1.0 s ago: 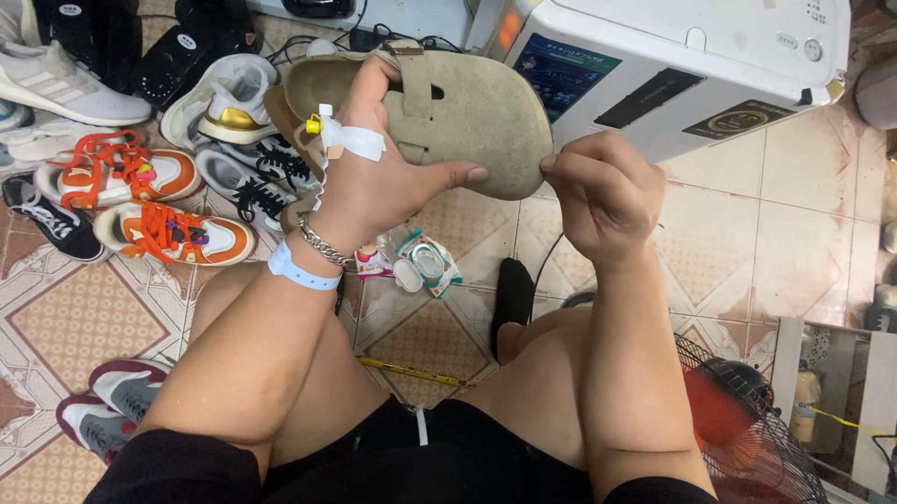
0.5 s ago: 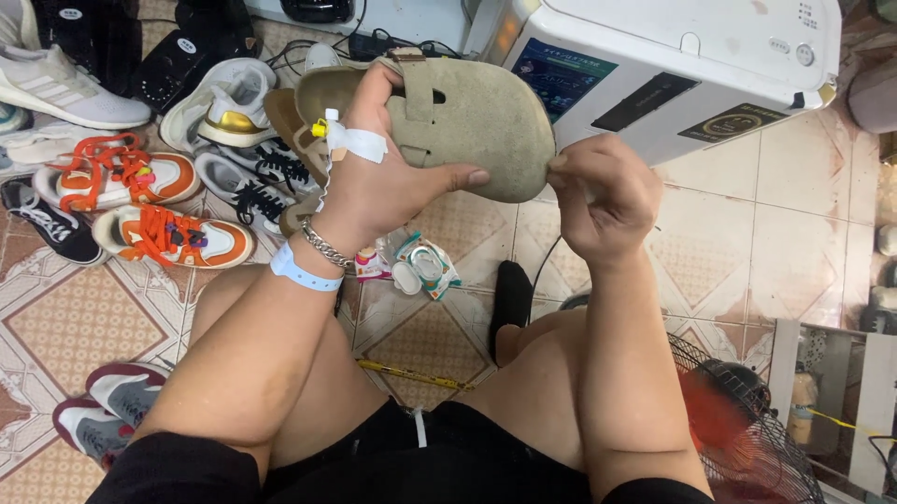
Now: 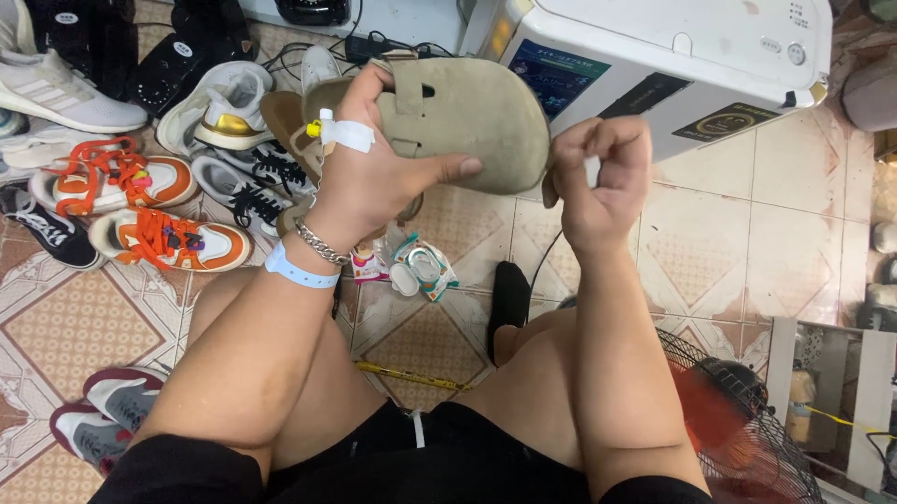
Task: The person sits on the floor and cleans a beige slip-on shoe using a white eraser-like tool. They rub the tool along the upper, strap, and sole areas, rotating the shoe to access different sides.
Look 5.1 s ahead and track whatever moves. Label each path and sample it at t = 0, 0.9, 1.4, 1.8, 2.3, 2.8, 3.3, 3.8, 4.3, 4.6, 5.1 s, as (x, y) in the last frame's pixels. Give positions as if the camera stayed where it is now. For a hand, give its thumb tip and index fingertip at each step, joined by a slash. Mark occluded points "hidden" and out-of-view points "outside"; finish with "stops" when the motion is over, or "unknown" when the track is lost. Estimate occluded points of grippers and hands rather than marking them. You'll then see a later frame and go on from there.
beige suede slip-on clog: (428, 120) (407, 110) (420, 132) (430, 133) (439, 126) (438, 126) (436, 126) (442, 129) (437, 131) (440, 130) (448, 128)
white round shoe eraser: (591, 171) hidden hidden hidden (612, 124) (518, 116) (515, 117) (523, 114) (490, 143) (492, 143) (536, 111)
left hand: (477, 164)/(419, 92) (472, 158)/(415, 74) (437, 115)/(404, 95) (432, 129)/(428, 114) (452, 122)/(421, 99) (461, 138)/(444, 105) (460, 141)/(441, 115) (465, 142)/(449, 119) (456, 145)/(437, 127) (458, 145)/(438, 130) (477, 148)/(463, 135)
right hand: (571, 141)/(598, 156) (535, 154)/(534, 161) (596, 118)/(583, 126) (527, 138)/(520, 141) (598, 123)/(685, 77) (505, 121)/(522, 104) (500, 125)/(511, 120) (512, 118)/(516, 111) (473, 155)/(485, 137) (476, 156)/(491, 139) (522, 116)/(532, 113)

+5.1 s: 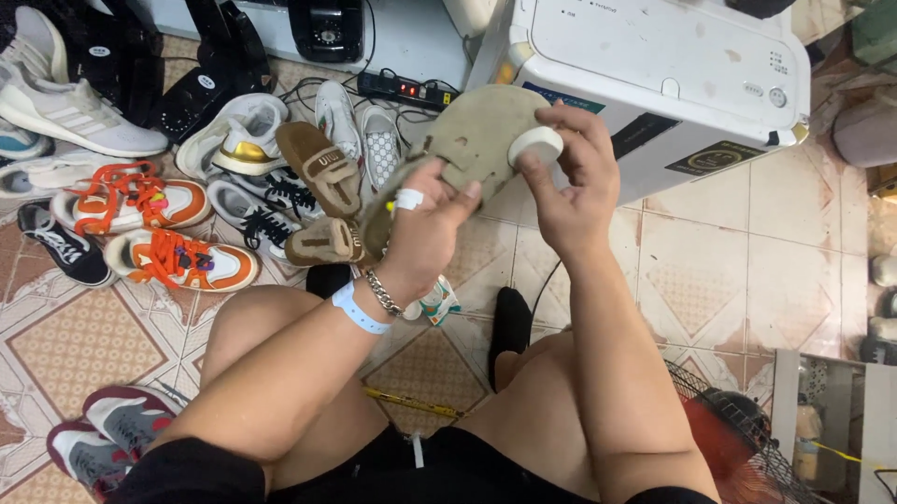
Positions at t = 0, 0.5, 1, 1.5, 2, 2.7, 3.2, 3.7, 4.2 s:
beige suede slip-on clog: (454, 160) (478, 166) (471, 177) (469, 177) (462, 173) (467, 170) (464, 156) (458, 162) (477, 129)
white round shoe eraser: (535, 146) (513, 178) (529, 156) (513, 177) (518, 174) (528, 174) (576, 161) hidden hidden
left hand: (481, 178)/(468, 166) (502, 201)/(511, 205) (494, 208)/(508, 212) (499, 204)/(522, 200) (485, 208)/(494, 210) (492, 214)/(497, 220) (481, 206)/(505, 182) (481, 166)/(474, 149) (482, 181)/(458, 170)
right hand: (523, 150)/(532, 147) (488, 183)/(508, 175) (509, 160)/(523, 145) (496, 181)/(512, 169) (505, 177)/(522, 168) (510, 179)/(531, 166) (562, 158)/(571, 150) (572, 162)/(547, 165) (502, 243)/(518, 206)

